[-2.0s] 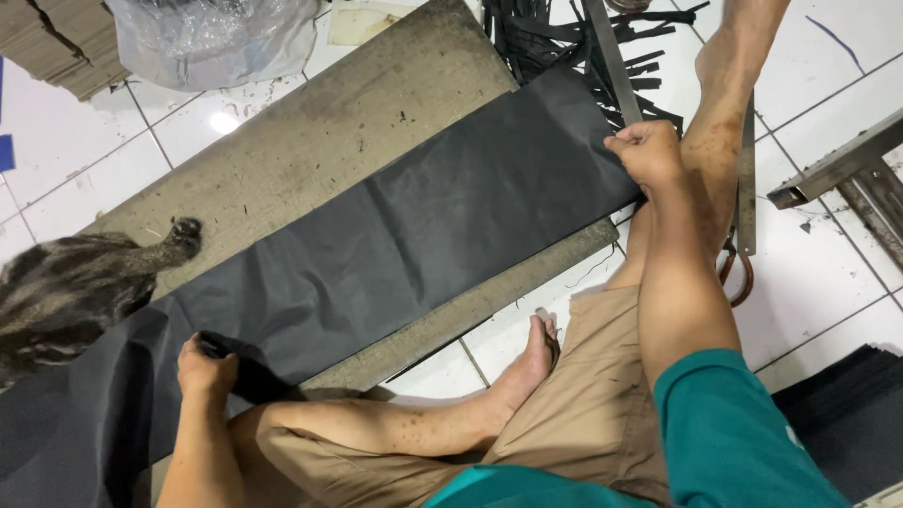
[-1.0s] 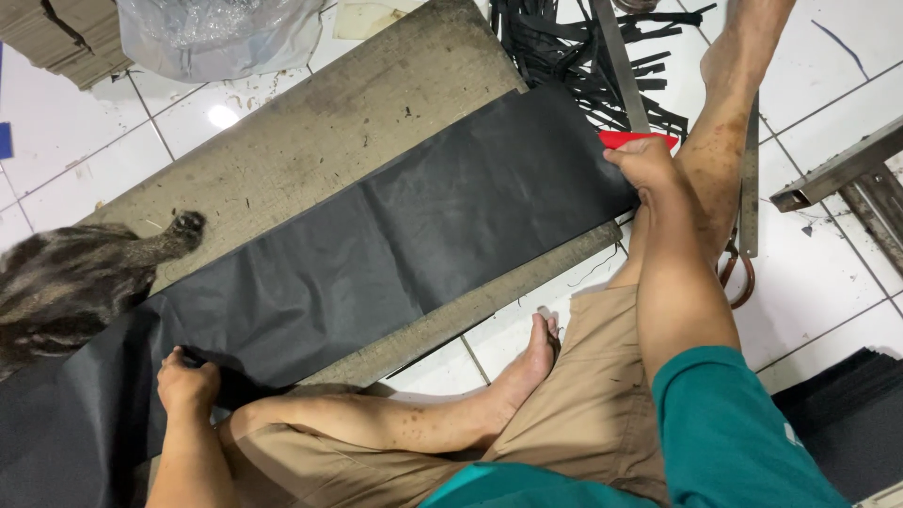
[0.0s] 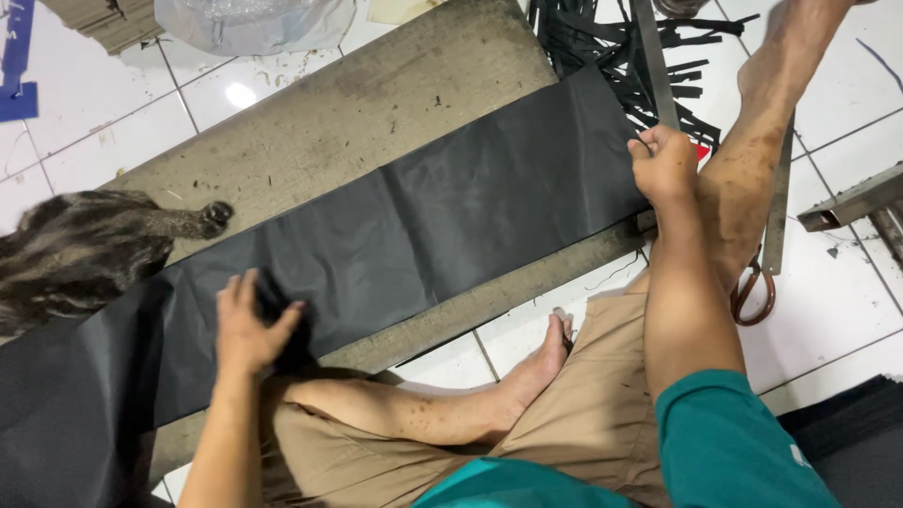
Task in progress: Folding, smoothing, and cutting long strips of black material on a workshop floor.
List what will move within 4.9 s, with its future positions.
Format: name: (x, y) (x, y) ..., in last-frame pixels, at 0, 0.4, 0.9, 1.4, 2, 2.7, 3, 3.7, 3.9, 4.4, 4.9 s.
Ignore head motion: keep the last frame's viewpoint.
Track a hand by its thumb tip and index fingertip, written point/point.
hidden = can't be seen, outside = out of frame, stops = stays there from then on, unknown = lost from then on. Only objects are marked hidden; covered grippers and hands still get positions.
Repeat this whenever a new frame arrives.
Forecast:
long black fabric strip: (282, 289) (287, 285) (293, 287) (296, 285) (297, 287) (302, 284) (302, 285) (301, 285) (300, 287) (288, 295) (287, 297)
left hand: (293, 309)/(251, 275) (289, 312)/(258, 272) (426, 252)/(405, 212) (366, 280)/(336, 240) (310, 301)/(287, 280) (298, 301)/(237, 276) (292, 307)/(228, 290) (252, 320)/(243, 323) (253, 320)/(242, 324) (236, 332)/(220, 337) (233, 331)/(220, 337)
right hand: (634, 146)/(638, 142) (631, 141)/(633, 138) (643, 149)/(648, 144) (627, 158)/(630, 150) (627, 153)/(627, 149) (617, 160)/(623, 152) (617, 161)/(621, 154) (611, 162)/(614, 163) (611, 162)/(613, 162) (593, 175)/(603, 171) (592, 174)/(603, 174)

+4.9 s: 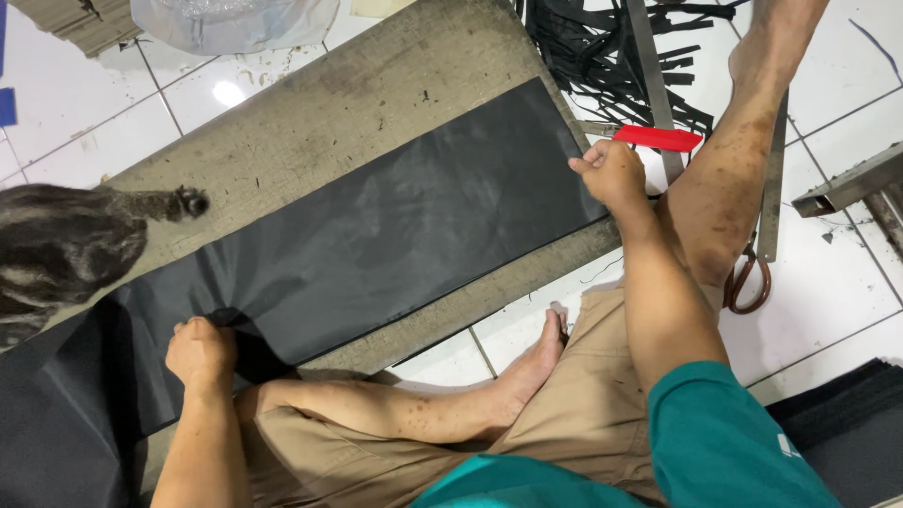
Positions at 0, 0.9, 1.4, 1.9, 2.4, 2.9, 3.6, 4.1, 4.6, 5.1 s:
long black fabric strip: (271, 294) (219, 319) (196, 340) (192, 341) (157, 350) (147, 364) (114, 375) (108, 377) (133, 363) (148, 357)
left hand: (217, 330)/(202, 337) (350, 284)/(321, 247) (200, 346)/(179, 335) outside outside outside outside outside outside outside
right hand: (576, 168)/(587, 168) (468, 207)/(473, 164) (468, 212)/(474, 166) (326, 283)/(305, 254) (274, 317)/(255, 275) (273, 318)/(250, 275) (170, 395)/(132, 372) (165, 397)/(129, 373) (166, 395)/(128, 372) (162, 393)/(122, 372)

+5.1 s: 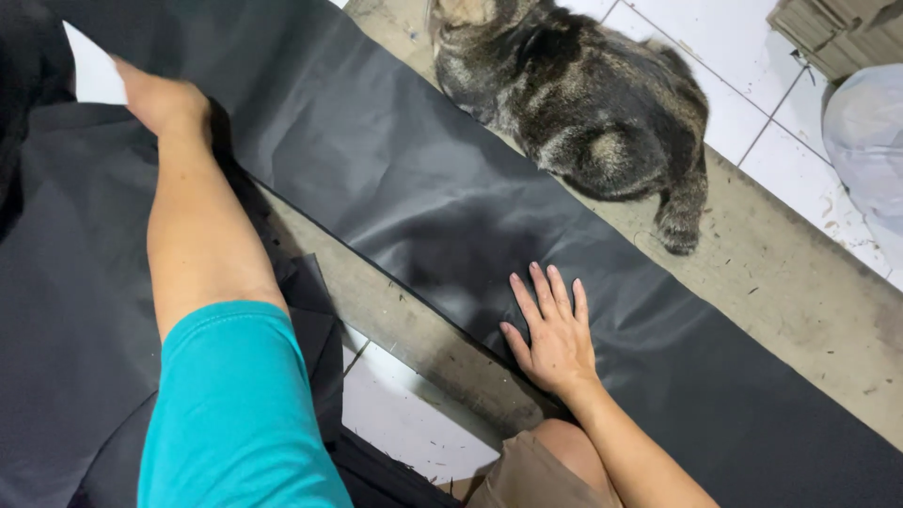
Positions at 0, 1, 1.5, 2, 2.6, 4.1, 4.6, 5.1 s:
long black fabric strip: (501, 254) (594, 311) outside hidden outside outside outside outside
left hand: (156, 87)/(118, 54) (343, 105)/(301, 70) (463, 240)/(442, 195) (521, 264)/(524, 212) (522, 263)/(510, 208) (678, 444)/(689, 392) (671, 448)/(696, 399) (616, 336)/(618, 284)
right hand: (507, 327)/(517, 275) (511, 333)/(525, 283) (513, 345)/(526, 298) (603, 385)/(637, 349) (673, 430)/(719, 406) outside outside outside

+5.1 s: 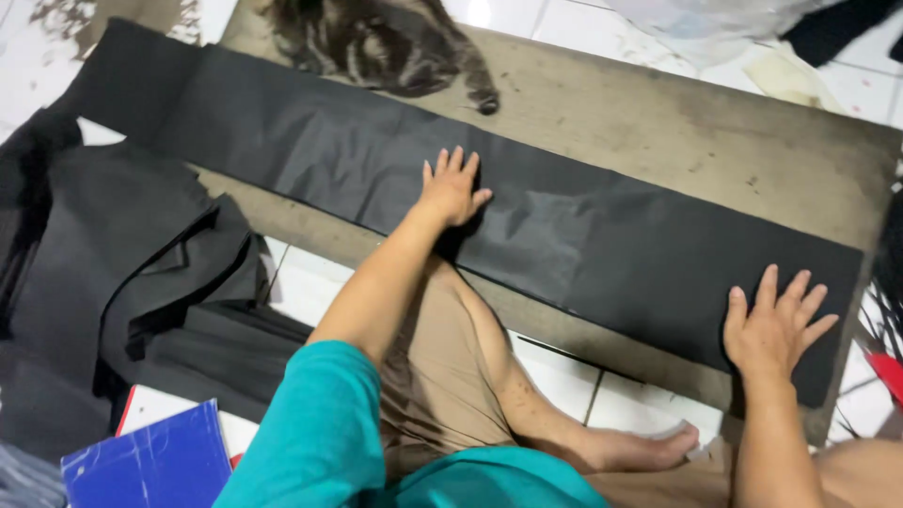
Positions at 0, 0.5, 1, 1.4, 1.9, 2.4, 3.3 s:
long black fabric strip: (430, 183) (259, 146) (223, 181) (133, 242) stops
long black fabric strip: (106, 233) (106, 233) (106, 233) (106, 233) (96, 274) (430, 241) (535, 274)
left hand: (487, 195)/(472, 156) (331, 161)/(297, 137) (300, 185)/(267, 164) (206, 243)/(176, 224) (174, 227)/(162, 213) (471, 340)/(464, 277) (603, 342)/(577, 277)
right hand: (734, 294)/(772, 272) (631, 259)/(659, 224) (638, 248)/(666, 218) (638, 249)/(667, 218) (576, 254)/(587, 232) (545, 219)/(544, 220) (611, 283)/(606, 285)

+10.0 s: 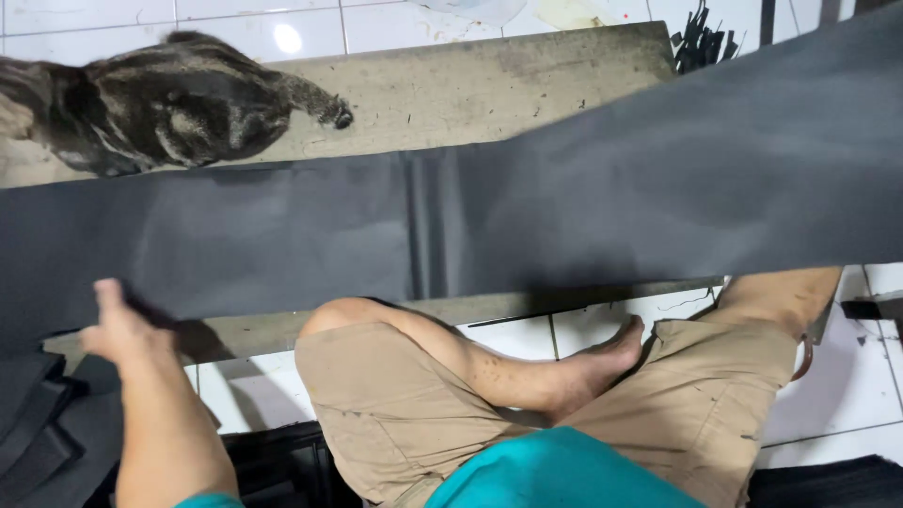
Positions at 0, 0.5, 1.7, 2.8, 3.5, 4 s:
long black fabric strip: (466, 223) (424, 225) (432, 223) (431, 221) (429, 223) (423, 228)
left hand: (101, 283)/(98, 305) (188, 292)/(180, 307) (227, 323)/(220, 330) (222, 333)/(227, 341) (224, 340)/(221, 339) (177, 301)/(173, 314)

